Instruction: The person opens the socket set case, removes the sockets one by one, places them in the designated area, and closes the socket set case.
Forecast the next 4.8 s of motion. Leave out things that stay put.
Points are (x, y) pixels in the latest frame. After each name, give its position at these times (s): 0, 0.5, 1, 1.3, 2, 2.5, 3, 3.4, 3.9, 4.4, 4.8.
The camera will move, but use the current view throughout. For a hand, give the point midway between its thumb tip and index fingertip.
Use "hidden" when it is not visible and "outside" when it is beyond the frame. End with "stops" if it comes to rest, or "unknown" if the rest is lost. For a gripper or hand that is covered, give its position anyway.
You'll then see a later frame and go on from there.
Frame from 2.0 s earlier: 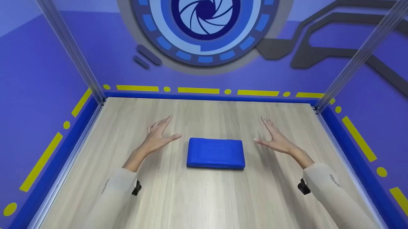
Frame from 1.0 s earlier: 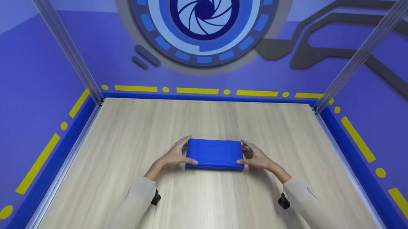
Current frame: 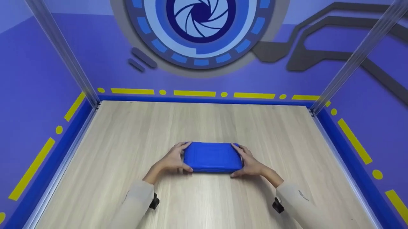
blue plastic socket set case: (212, 157) (214, 153) (213, 150) (214, 149) (213, 148) (214, 148) (215, 149) (214, 150) (214, 152) (214, 154) (212, 156)
right hand: (233, 161) (234, 157) (235, 153) (237, 150) (221, 164) (215, 157) (216, 157) (216, 159) (220, 174) (240, 160) (240, 162)

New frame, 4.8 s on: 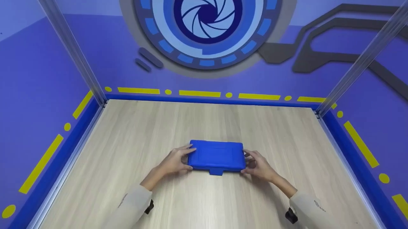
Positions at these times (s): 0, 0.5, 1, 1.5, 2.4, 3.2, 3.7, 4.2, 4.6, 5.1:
blue plastic socket set case: (216, 156) (217, 157) (217, 157) (215, 155) (214, 152) (214, 156) (215, 158) (214, 163) stops
small metal socket: hidden hidden hidden hidden (192, 129) (190, 135) (191, 137) (190, 141) stops
small metal socket: hidden hidden hidden hidden (197, 129) (196, 135) (196, 137) (195, 141) stops
small metal socket: hidden hidden hidden hidden (202, 129) (201, 135) (200, 137) (200, 141) stops
left hand: (197, 160) (197, 158) (198, 157) (195, 150) (195, 159) (194, 161) unknown
right hand: (244, 162) (243, 163) (241, 161) (242, 143) (237, 144) (236, 154) (242, 162) (243, 169) (244, 173) (233, 157)

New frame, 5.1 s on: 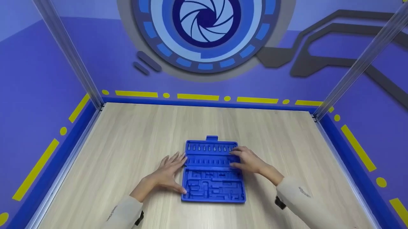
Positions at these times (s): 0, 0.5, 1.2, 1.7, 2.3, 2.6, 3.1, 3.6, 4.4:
small metal socket: (189, 148) (189, 148) (189, 148) (189, 147) (189, 147) (192, 145) (199, 147) (207, 144) (228, 143)
right hand: (232, 161) (200, 152) (192, 148) (191, 148) (191, 148) (194, 146) (202, 149) (209, 147) (229, 144)

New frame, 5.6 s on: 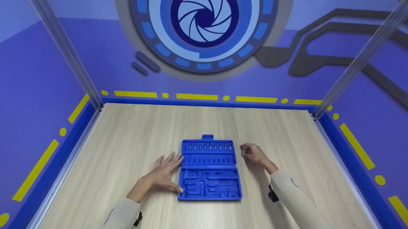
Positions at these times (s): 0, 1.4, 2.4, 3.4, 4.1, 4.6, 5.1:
small metal socket: (190, 147) (190, 147) (190, 147) (190, 147) (192, 146) (203, 141) (218, 141)
right hand: (244, 153) (225, 144) (193, 148) (192, 150) (194, 147) (204, 143) (220, 141)

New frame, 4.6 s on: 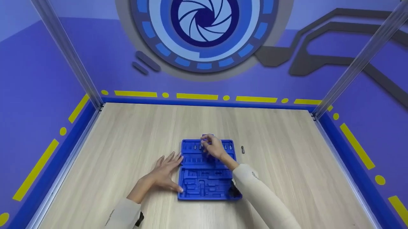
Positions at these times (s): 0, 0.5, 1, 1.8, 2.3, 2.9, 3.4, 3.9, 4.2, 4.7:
small metal socket: (203, 141) (218, 141) (235, 141) (249, 149) stops
right hand: (204, 142) (220, 140) (238, 141) (251, 150) (250, 152) (252, 148) (240, 140) (212, 145) (201, 147) (195, 147)

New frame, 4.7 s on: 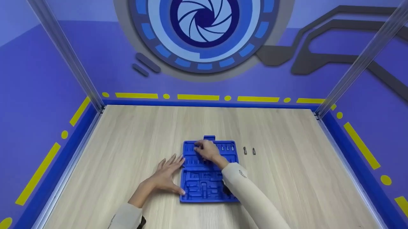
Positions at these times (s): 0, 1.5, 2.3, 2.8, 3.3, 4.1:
small metal socket: (196, 148) (197, 149) (197, 149) (203, 148) (223, 144) (256, 145)
right hand: (197, 148) (199, 149) (199, 152) (206, 150) (225, 144) (257, 147)

